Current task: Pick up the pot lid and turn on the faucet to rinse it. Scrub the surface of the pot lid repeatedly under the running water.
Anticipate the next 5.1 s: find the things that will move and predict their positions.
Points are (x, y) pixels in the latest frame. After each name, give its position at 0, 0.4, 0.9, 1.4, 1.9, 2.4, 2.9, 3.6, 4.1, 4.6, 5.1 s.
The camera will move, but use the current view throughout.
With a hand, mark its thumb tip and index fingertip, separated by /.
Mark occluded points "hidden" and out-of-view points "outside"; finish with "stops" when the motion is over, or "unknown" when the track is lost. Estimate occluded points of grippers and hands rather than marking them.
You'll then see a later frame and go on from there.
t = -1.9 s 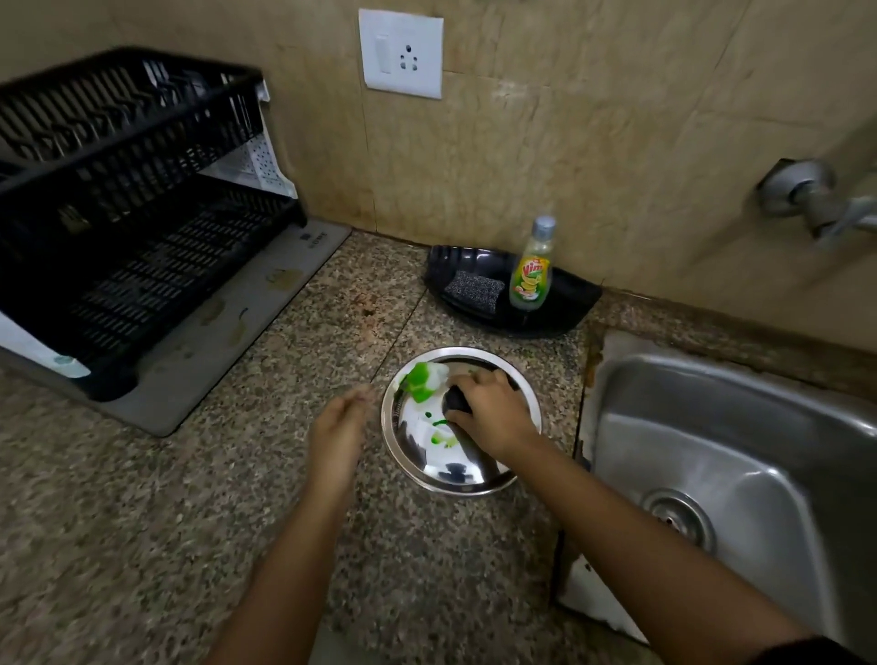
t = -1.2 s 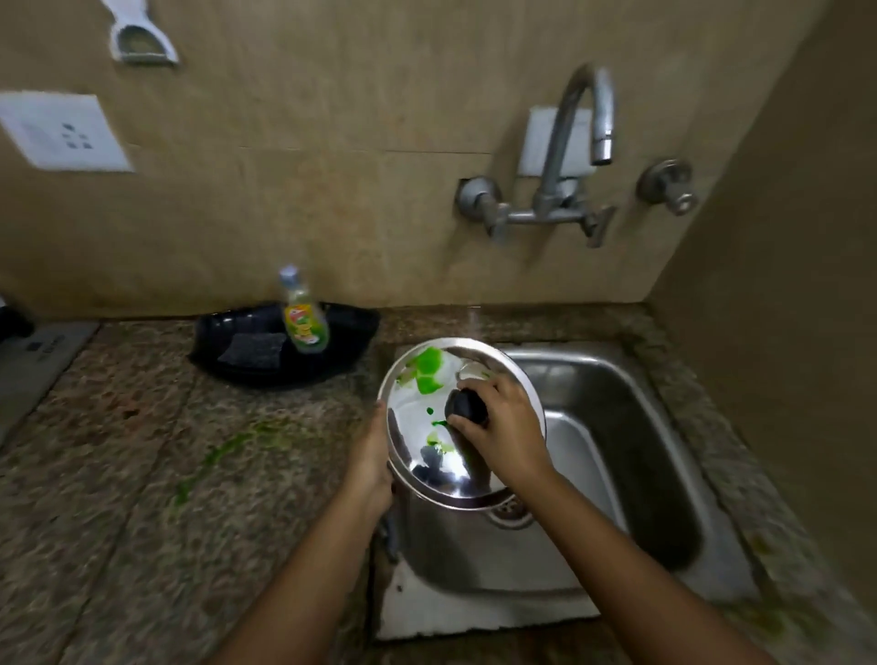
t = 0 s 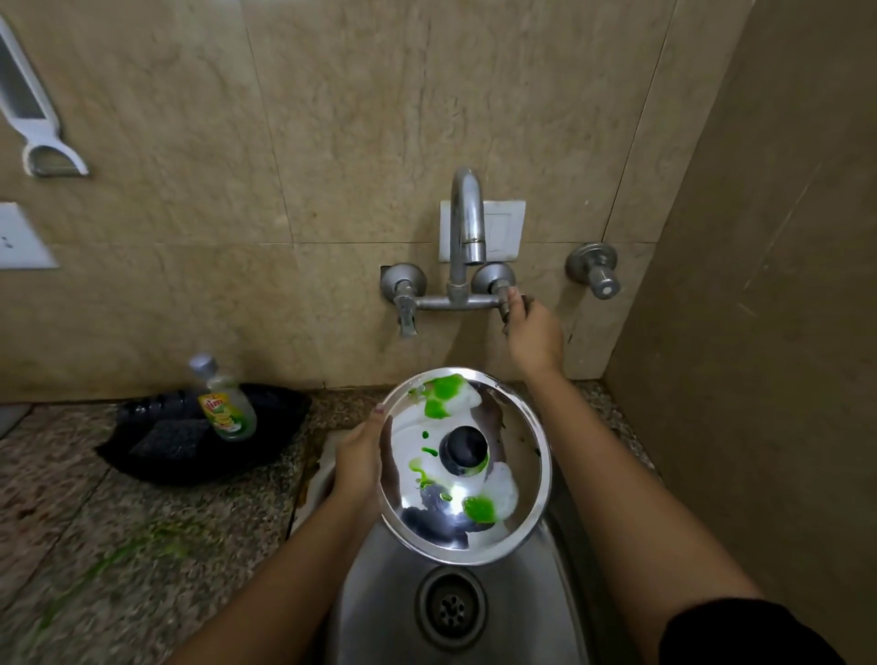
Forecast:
steel pot lid with black knob: (463, 463) (460, 467) (456, 471) (479, 467) (425, 427) (439, 443) (448, 463) (465, 464) (442, 455) (433, 428) (435, 433)
left hand: (384, 407)/(403, 416) (381, 412)/(400, 423) (382, 415)/(403, 430) (396, 414)/(417, 428) (350, 406)/(368, 413) (359, 412)/(382, 423) (375, 419)/(397, 434) (373, 403)/(403, 427) (364, 415)/(380, 437) (354, 406)/(378, 418) (358, 410)/(380, 423)
right hand: (512, 286)/(503, 310) (493, 340)/(502, 342) (428, 424)/(458, 383) (405, 467)/(401, 426) (466, 442)/(468, 397) (459, 511)/(431, 469) (468, 409)/(454, 390) (482, 388)/(474, 389) (485, 421)/(479, 391) (435, 486)/(408, 453) (493, 422)/(486, 395)

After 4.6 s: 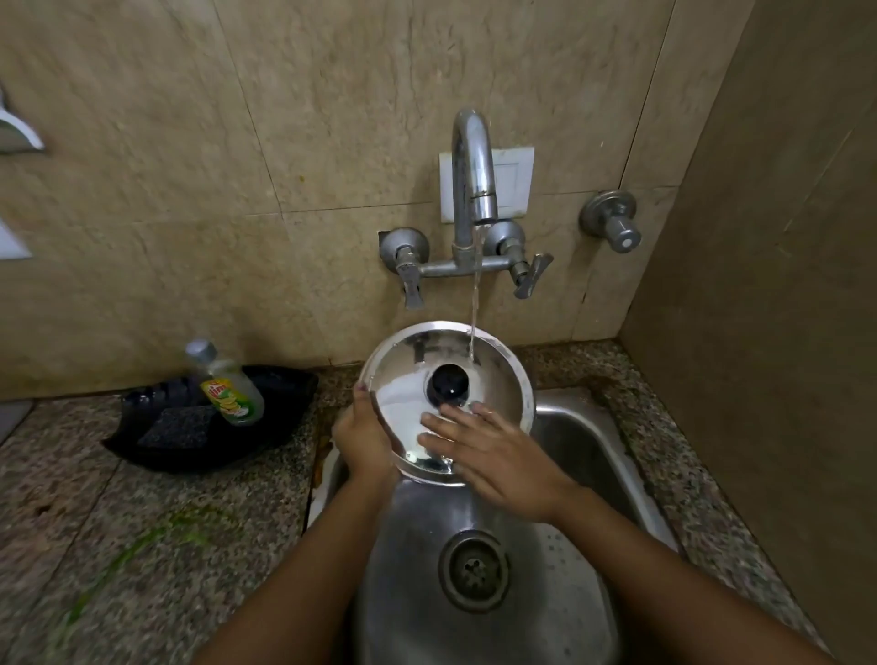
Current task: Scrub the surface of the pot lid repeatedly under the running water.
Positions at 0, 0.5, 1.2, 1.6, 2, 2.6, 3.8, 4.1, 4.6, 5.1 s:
steel pot lid with black knob: (447, 402) (449, 407) (451, 417) (457, 419) (451, 450) (444, 492) (487, 431) (440, 426) (475, 461) (469, 448)
left hand: (363, 384)/(389, 395) (367, 387)/(391, 400) (364, 387)/(388, 403) (372, 385)/(397, 404) (380, 420)/(398, 432) (365, 448)/(389, 449) (398, 399)/(430, 414) (359, 394)/(384, 407) (429, 424)/(430, 416) (416, 412)/(420, 411)
right hand: (453, 462)/(423, 429) (510, 392)/(501, 363) (488, 384)/(483, 352) (481, 417)/(478, 371) (492, 474)/(462, 452) (477, 430)/(483, 416) (420, 411)/(427, 361) (494, 434)/(489, 383) (448, 366)/(444, 370) (467, 349)/(457, 353)

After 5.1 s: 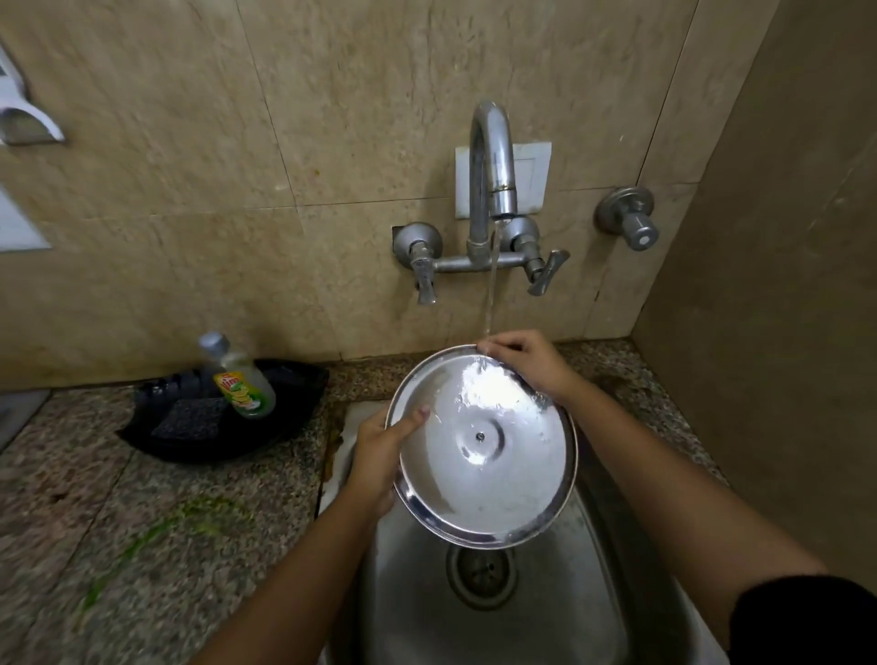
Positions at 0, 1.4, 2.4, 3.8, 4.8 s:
steel pot lid with black knob: (481, 444) (488, 435) (476, 405) (505, 440) (486, 449)
left hand: (428, 408)/(432, 406) (413, 369)/(436, 385) (391, 366)/(425, 390) (416, 391)/(447, 410) (450, 403)/(450, 387)
right hand: (479, 345)/(470, 349) (524, 306)/(526, 311) (443, 456)/(431, 400) (476, 385)/(494, 340) (482, 345)/(496, 363)

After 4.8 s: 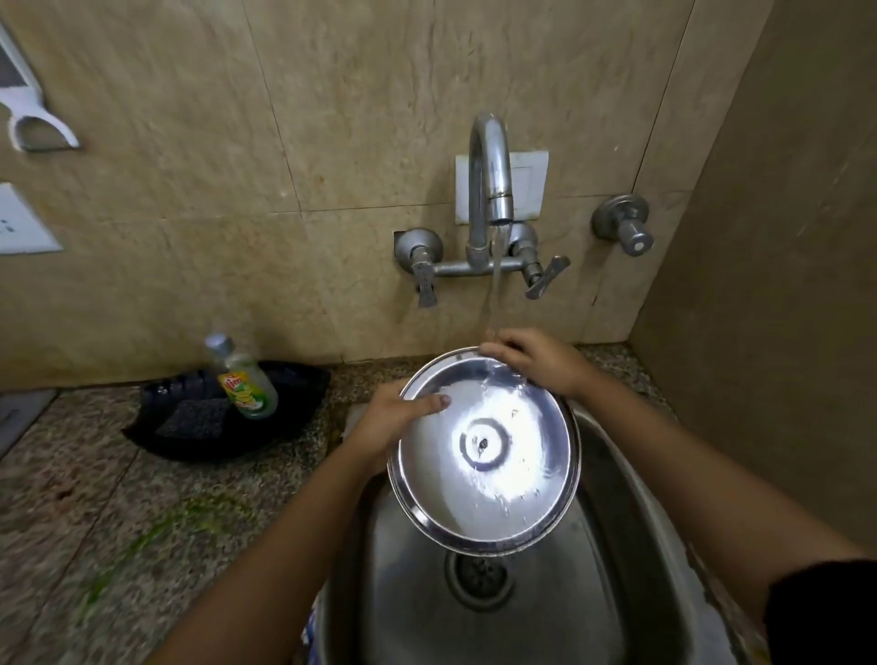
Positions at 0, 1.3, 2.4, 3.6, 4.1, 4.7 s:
steel pot lid with black knob: (484, 448) (464, 431) (473, 414) (474, 445) (467, 408) (467, 418)
left hand: (449, 403)/(449, 388) (453, 371)/(451, 373) (431, 377)/(435, 372) (461, 384)/(465, 378) (419, 362)/(424, 361) (391, 358)/(419, 378)
right hand: (481, 346)/(494, 365) (461, 341)/(479, 364) (512, 333)/(506, 355) (438, 363)/(461, 372) (489, 313)/(494, 336) (536, 348)/(530, 370)

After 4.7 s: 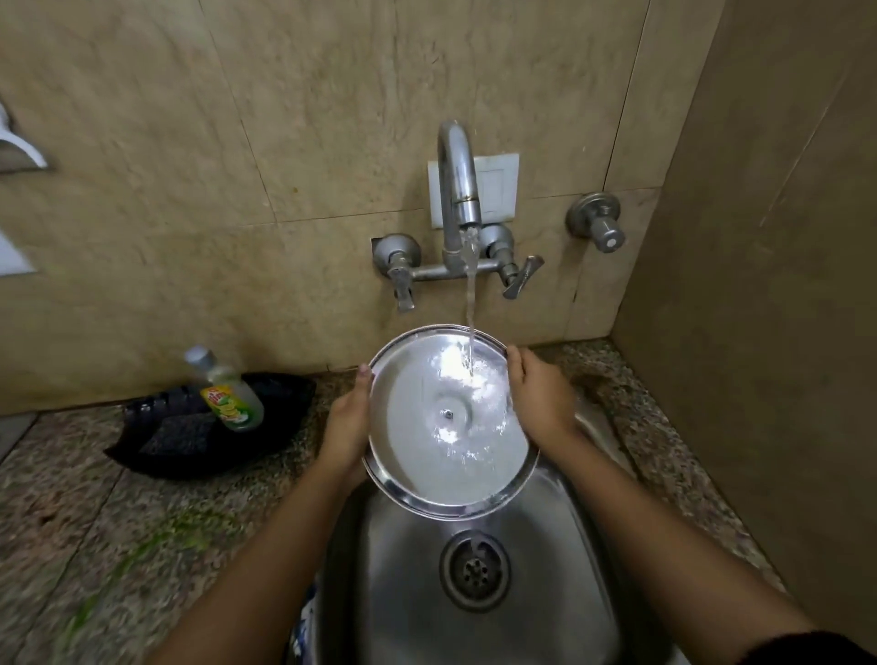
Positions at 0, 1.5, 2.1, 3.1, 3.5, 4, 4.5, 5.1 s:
steel pot lid with black knob: (451, 421) (476, 414) (453, 437) (471, 442) (453, 409) (428, 403) (484, 379) (444, 427)
left hand: (372, 365)/(401, 384) (398, 360)/(429, 387) (370, 383)/(405, 411) (431, 377)/(426, 401) (393, 374)/(404, 383) (354, 371)/(373, 391) (430, 321)/(437, 349) (397, 357)/(385, 397)
right hand: (516, 348)/(512, 371) (404, 422)/(408, 363) (473, 411)/(476, 425) (452, 347)/(470, 364) (480, 319)/(500, 358) (453, 341)/(463, 312) (528, 306)/(541, 289) (506, 283)/(519, 265)

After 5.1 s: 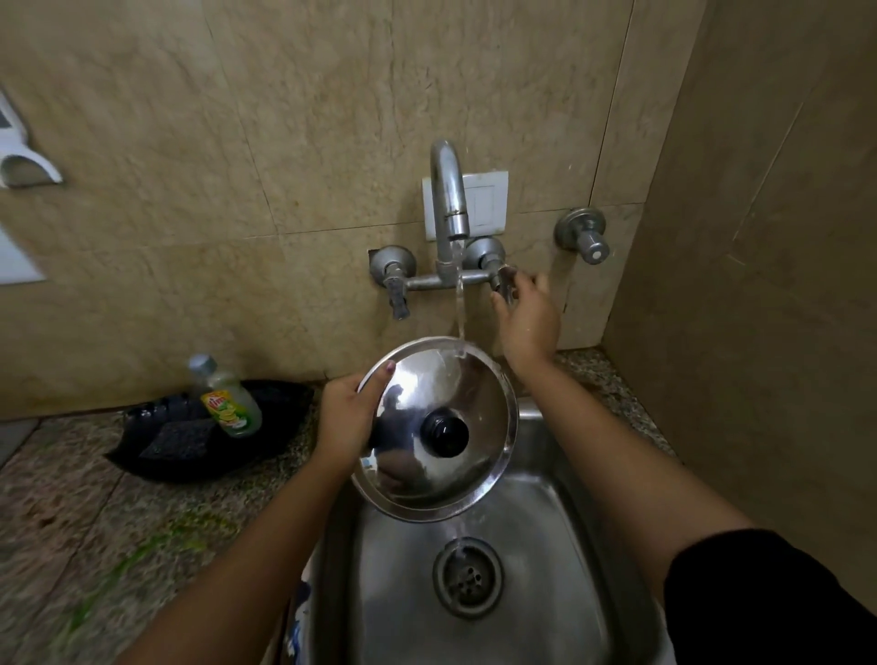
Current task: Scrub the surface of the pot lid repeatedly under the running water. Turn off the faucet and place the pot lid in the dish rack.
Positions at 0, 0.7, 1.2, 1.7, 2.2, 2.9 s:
steel pot lid with black knob: (436, 429) (434, 438) (406, 433) (32, 375) outside outside
left hand: (391, 361)/(379, 400) (329, 414)/(358, 441) (316, 474)/(327, 460) outside outside outside
right hand: (496, 292)/(509, 275) (521, 420)/(510, 416) (480, 396)/(463, 394) (149, 361)/(123, 367) outside outside

